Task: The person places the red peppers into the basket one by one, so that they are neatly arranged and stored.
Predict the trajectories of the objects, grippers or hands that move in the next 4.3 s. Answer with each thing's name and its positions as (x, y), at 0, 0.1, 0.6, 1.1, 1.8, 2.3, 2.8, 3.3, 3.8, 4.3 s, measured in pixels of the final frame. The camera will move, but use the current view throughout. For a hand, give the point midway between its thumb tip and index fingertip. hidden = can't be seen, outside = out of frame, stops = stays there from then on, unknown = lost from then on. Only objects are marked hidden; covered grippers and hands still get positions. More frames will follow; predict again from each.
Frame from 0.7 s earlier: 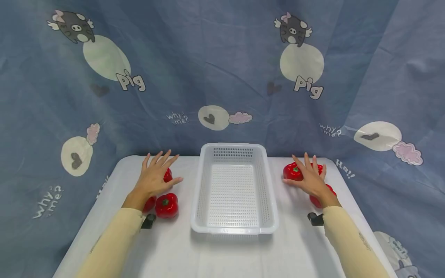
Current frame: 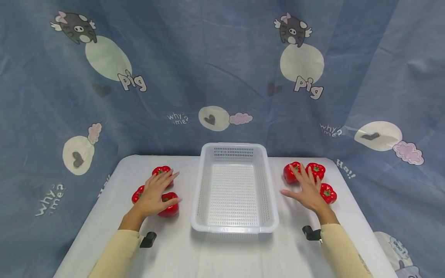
red bell pepper: (168, 205) (168, 205) (168, 205) (168, 205) (168, 203) (168, 203) (170, 198) (172, 184) (182, 174) (194, 166)
left hand: (174, 186) (174, 189) (174, 197) (174, 202) (171, 204) (170, 204) (171, 199) (172, 185) (181, 171) (193, 164)
right hand: (280, 178) (278, 180) (271, 186) (267, 189) (266, 194) (265, 196) stops

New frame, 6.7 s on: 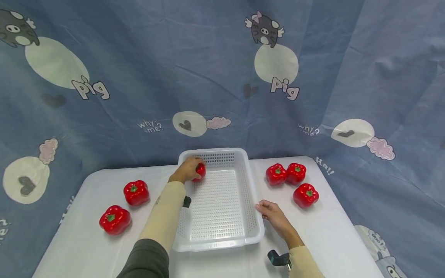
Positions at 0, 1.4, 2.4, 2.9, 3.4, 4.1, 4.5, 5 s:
left hand: (197, 171) (182, 173) (133, 194) (122, 203) (119, 213) (119, 215) stops

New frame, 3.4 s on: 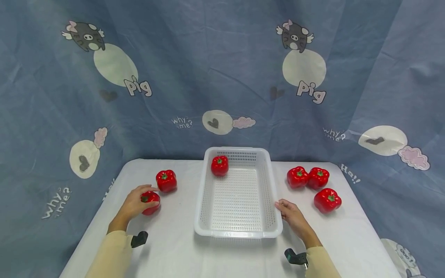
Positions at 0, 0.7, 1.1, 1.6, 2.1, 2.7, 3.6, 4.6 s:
red bell pepper: (149, 203) (149, 203) (149, 203) (149, 203) (150, 202) (159, 196) (184, 179) (214, 172)
left hand: (152, 197) (151, 199) (151, 200) (150, 200) (151, 198) (159, 193) (184, 179) (214, 174)

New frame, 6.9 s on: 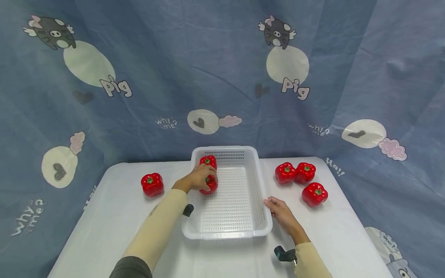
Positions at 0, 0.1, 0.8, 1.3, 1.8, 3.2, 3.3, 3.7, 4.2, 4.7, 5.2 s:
red bell pepper: (152, 185) (152, 185) (152, 185) (152, 185) (152, 185) (153, 185) (153, 185) (153, 185) (153, 185) (156, 179) (161, 176)
left hand: (206, 186) (206, 186) (187, 178) (167, 173) (155, 177) (152, 183) (152, 183) (153, 183) (152, 181) (153, 177) (159, 175)

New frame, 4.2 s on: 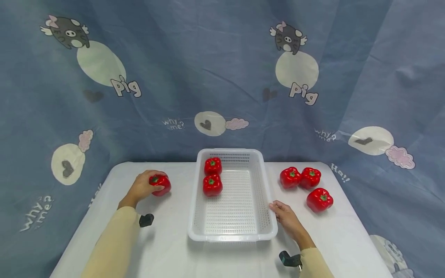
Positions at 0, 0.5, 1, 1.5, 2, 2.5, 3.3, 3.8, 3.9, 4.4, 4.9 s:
red bell pepper: (160, 185) (163, 179) (169, 176) (181, 174) (194, 178) (204, 187) (210, 203) (213, 205) (214, 202) (213, 205) (212, 206)
left hand: (157, 181) (159, 177) (166, 175) (177, 173) (191, 178) (202, 187) (209, 205) (212, 206) (212, 205) (211, 210) (210, 212)

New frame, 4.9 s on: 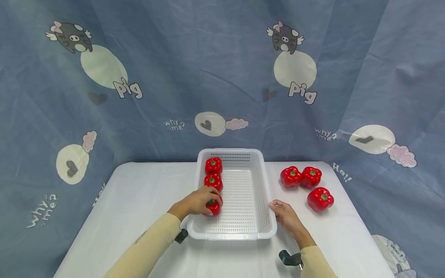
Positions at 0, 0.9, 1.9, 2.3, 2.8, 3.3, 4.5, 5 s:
left hand: (210, 211) (210, 211) (208, 203) (200, 193) (189, 189) (185, 192) (190, 195) (191, 195)

